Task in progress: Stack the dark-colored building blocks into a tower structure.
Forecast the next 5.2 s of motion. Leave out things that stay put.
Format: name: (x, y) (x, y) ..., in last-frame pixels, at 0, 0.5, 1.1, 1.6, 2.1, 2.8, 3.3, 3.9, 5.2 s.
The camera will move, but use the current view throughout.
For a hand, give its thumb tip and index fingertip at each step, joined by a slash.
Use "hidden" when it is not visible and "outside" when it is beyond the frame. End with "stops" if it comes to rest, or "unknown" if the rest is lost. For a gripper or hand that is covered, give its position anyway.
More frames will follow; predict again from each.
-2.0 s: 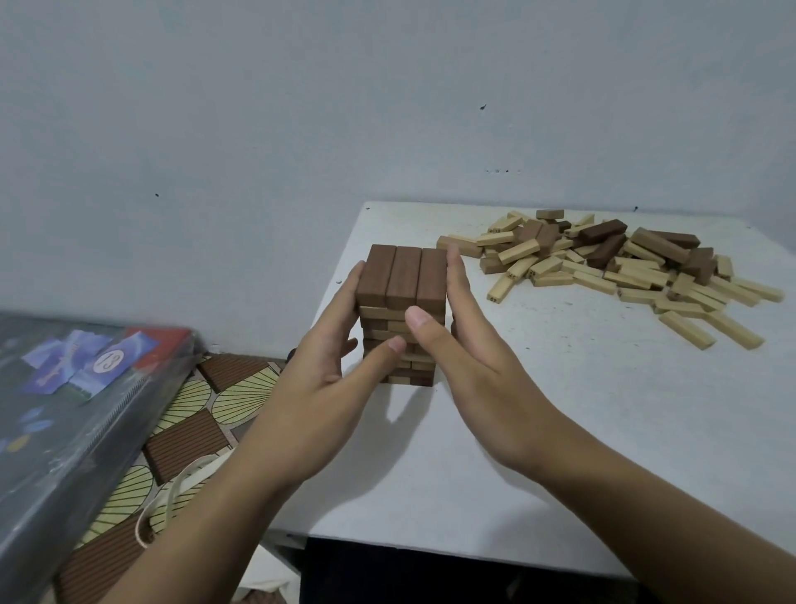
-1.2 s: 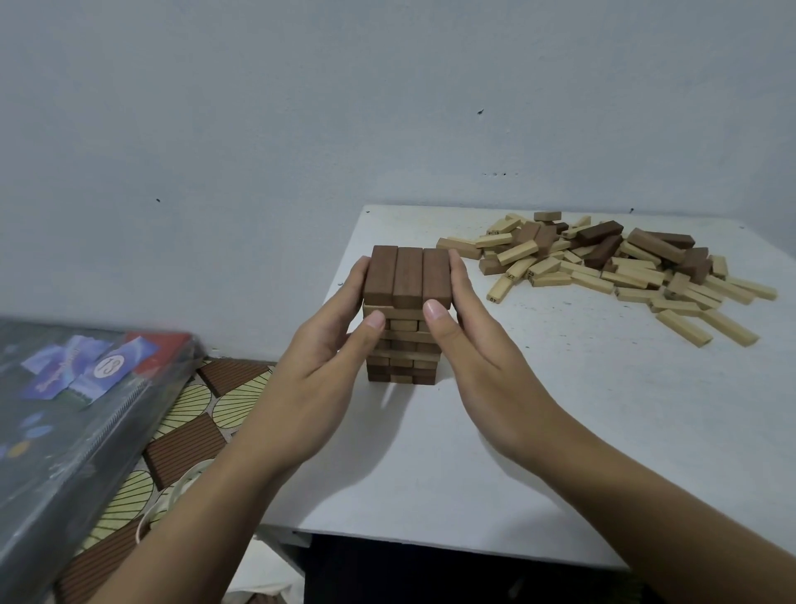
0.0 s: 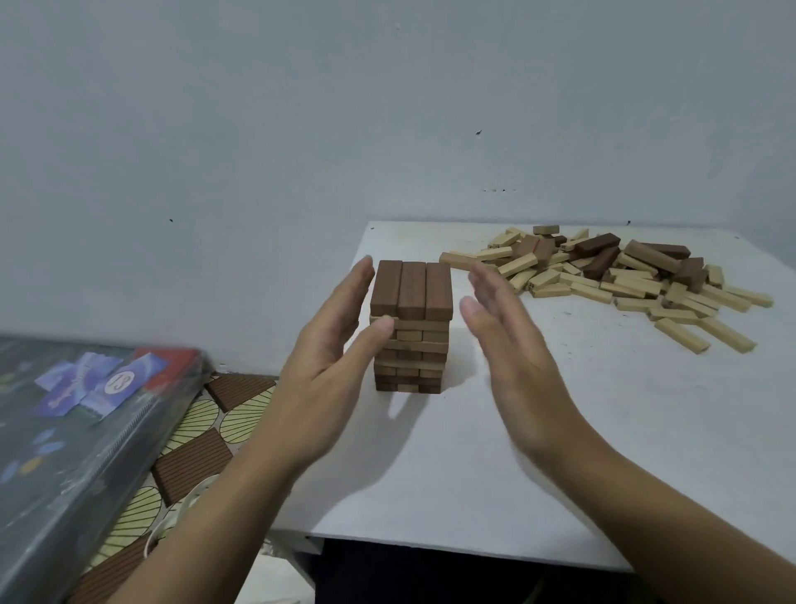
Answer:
tan wooden block: (525, 245) hidden hidden hidden hidden (508, 276) (520, 312) (536, 360) (544, 359)
medium brown wooden block: (544, 250) (551, 248) (556, 246) (551, 248) (571, 232) (584, 281) (573, 359) (574, 359) (582, 355)
dark brown wooden block: (601, 263) (607, 261) (611, 260) (597, 268) (595, 275) (622, 273) (603, 356) (596, 360) (609, 356)
left hand: (395, 314)/(373, 254) (595, 289)/(614, 271) (561, 251)/(542, 232) (557, 251)/(540, 242) (575, 232)/(563, 218) (587, 280)/(579, 266) (602, 360)/(563, 358) (603, 387)/(553, 350) (604, 388)/(563, 342)
right hand: (465, 301)/(462, 255) (583, 276)/(585, 296) (629, 255)/(611, 247) (611, 260)/(589, 258) (609, 265)/(579, 259) (620, 276)/(619, 266) (590, 345)/(593, 350) (595, 365)/(575, 338) (605, 364)/(574, 318)

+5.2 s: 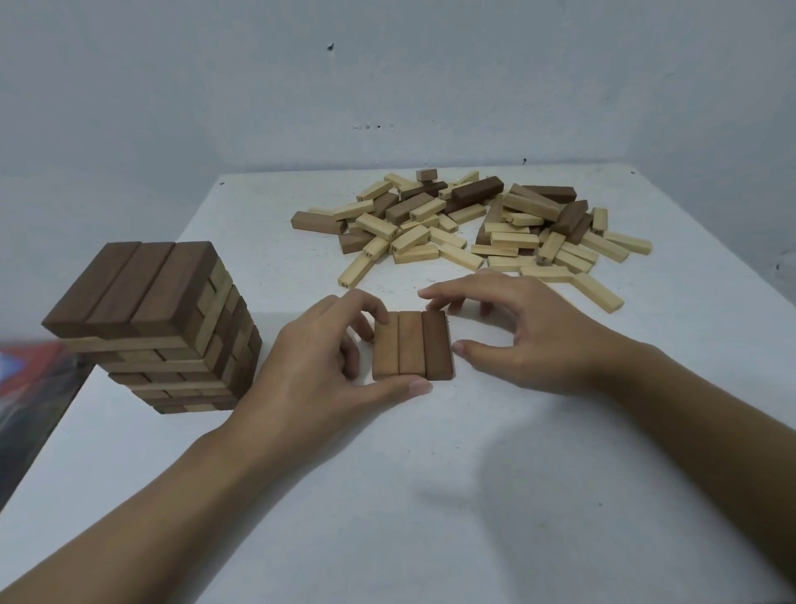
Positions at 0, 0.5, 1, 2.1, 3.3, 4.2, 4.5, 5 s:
tan wooden block: (386, 345) (389, 321) (394, 315) (417, 326) (154, 163) (110, 237) stops
medium brown wooden block: (412, 344) (405, 336) (419, 328) (421, 343) (156, 202) (109, 261) stops
dark brown wooden block: (438, 345) (424, 352) (419, 354) (424, 367) (157, 254) (108, 291) (101, 298) (101, 298)
left hand: (433, 386)/(394, 329) (434, 389)/(388, 335) (410, 380)/(417, 330) (417, 381)/(420, 302) (38, 242)/(137, 177) (71, 323)/(92, 198) outside/(24, 175) (28, 345)/(52, 216)
right hand: (457, 343)/(421, 291) (434, 355)/(422, 278) (440, 352)/(417, 288) (444, 376)/(426, 316) (178, 289)/(175, 160) (128, 323)/(141, 213) (77, 342)/(170, 194) (93, 319)/(189, 208)

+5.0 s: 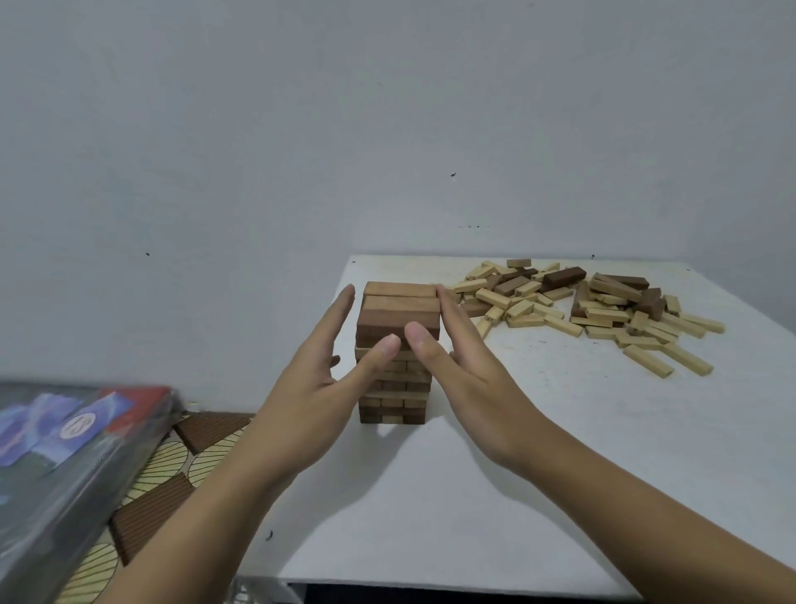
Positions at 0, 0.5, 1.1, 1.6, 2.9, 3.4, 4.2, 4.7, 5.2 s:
dark reddish-brown wooden block: (565, 278) (565, 278) (565, 278) (565, 278) (565, 278) (565, 278) (571, 276) (560, 280) (559, 261)
left hand: (393, 341)/(357, 274) (392, 333)/(363, 280) (385, 327)/(355, 281) (364, 322)/(379, 296) (392, 358)/(369, 257) (457, 259)/(452, 241) (599, 286)/(588, 270) (578, 280)/(571, 269) (580, 256)/(576, 241)
right hand: (416, 331)/(433, 274) (415, 323)/(435, 274) (431, 316)/(437, 277) (427, 318)/(432, 282) (404, 355)/(424, 267) (478, 261)/(461, 259) (689, 303)/(659, 292) (685, 309)/(638, 306) (668, 305)/(659, 289)

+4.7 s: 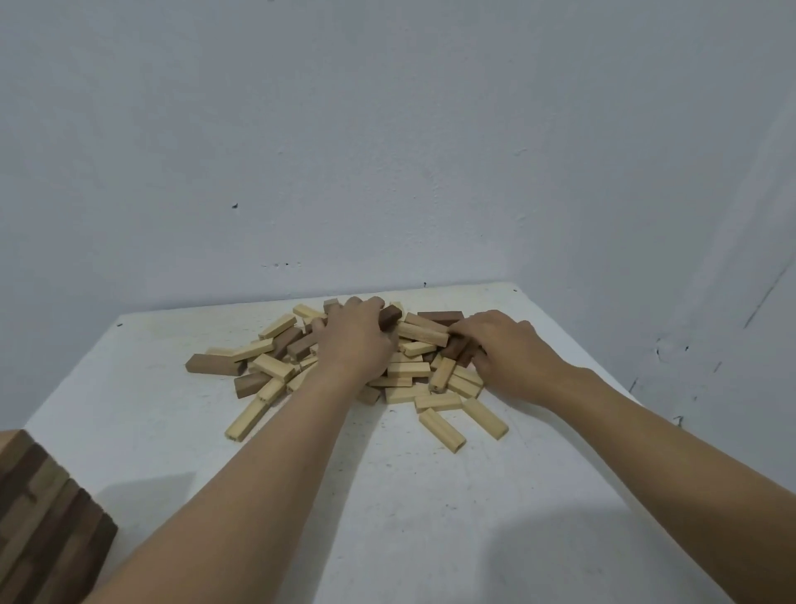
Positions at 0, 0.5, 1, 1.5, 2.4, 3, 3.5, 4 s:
dark reddish-brown wooden block: (388, 316) (377, 298) (354, 426) (302, 486) (283, 460) (276, 472) (281, 466) (280, 478)
brown wooden block: (458, 345) (462, 341) (393, 432) (348, 491) (317, 445) (310, 458) (312, 447) (310, 457)
pale brown wooden block: hidden hidden (383, 362) (383, 362) (379, 374) (367, 362) (357, 351) (344, 449)
left hand: (384, 326)/(382, 311) (373, 303)/(373, 283) (345, 423)/(364, 418) (318, 491)/(318, 485) (313, 464)/(329, 442) (319, 480)/(325, 453) (313, 476)/(315, 433) (319, 494)/(317, 439)
right hand: (492, 349)/(449, 349) (475, 347)/(464, 331) (406, 426)/(387, 413) (403, 417)/(377, 414) (404, 349)/(365, 350) (369, 354)/(380, 370) (350, 343)/(359, 340) (330, 432)/(334, 420)

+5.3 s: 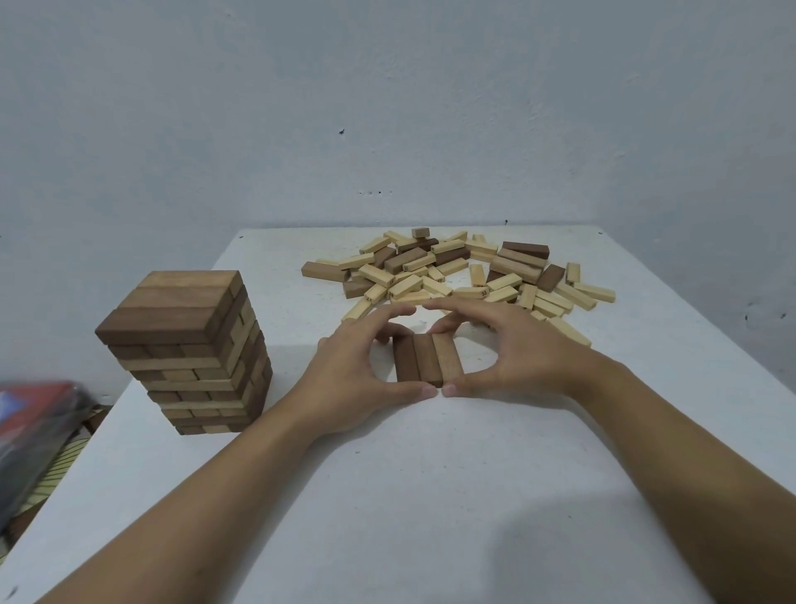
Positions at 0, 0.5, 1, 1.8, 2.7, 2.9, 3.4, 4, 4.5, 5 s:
dark reddish-brown wooden block: (405, 359) (406, 362) (393, 299) (127, 267) (136, 284) (140, 288) (146, 289) (144, 288) (141, 289) (139, 298)
brown wooden block: (427, 359) (427, 361) (421, 299) (163, 266) (170, 288) stops
pale brown wooden block: (448, 357) (449, 361) (445, 298) (188, 263) (190, 288) (197, 289) (204, 288) stops
left hand: (438, 390)/(421, 308) (441, 395)/(412, 318) (430, 353)/(408, 248) (125, 326)/(154, 175) (95, 309)/(134, 214) (105, 321)/(128, 227) (123, 323)/(138, 225) (124, 334)/(141, 223) (122, 335)/(146, 224) (164, 201)/(186, 170)
right hand: (445, 389)/(424, 305) (445, 390)/(421, 314) (440, 338)/(425, 253) (150, 310)/(148, 198) (164, 284)/(181, 231) (180, 322)/(190, 252) (176, 325)/(187, 249) (167, 326)/(183, 244) (166, 323)/(181, 243) (263, 215)/(248, 221)

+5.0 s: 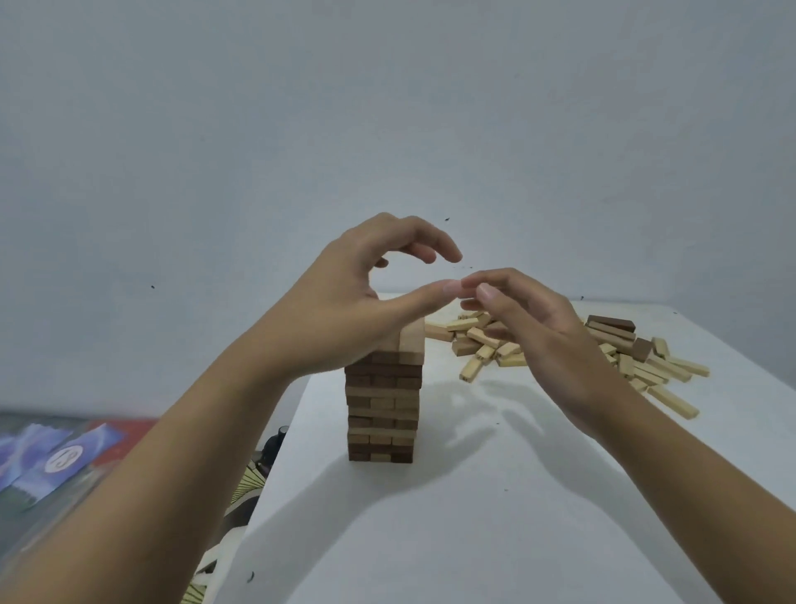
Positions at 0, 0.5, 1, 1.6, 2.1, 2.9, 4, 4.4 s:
light brown wooden block: (609, 339) (609, 339) (609, 339) (611, 336) (609, 334) (586, 333) (539, 445) (536, 442)
dark brown wooden block: (611, 323) (611, 323) (611, 323) (609, 320) (624, 321) (636, 330) (560, 450) (560, 445)
medium brown wooden block: (611, 331) (611, 331) (611, 331) (608, 332) (626, 332) (611, 335) (568, 452) (576, 448)
left hand: (462, 277)/(460, 257) (613, 353)/(610, 344) (569, 332)/(570, 326) (642, 339)/(598, 316) (629, 339)/(599, 309) (606, 326)/(588, 307) (549, 458)/(554, 408) (546, 461)/(555, 418)
right hand: (483, 287)/(459, 290) (667, 336)/(672, 334) (658, 333)/(647, 332) (630, 327)/(602, 317) (615, 333)/(607, 325) (618, 345)/(612, 330) (569, 441)/(546, 413) (593, 431)/(546, 417)

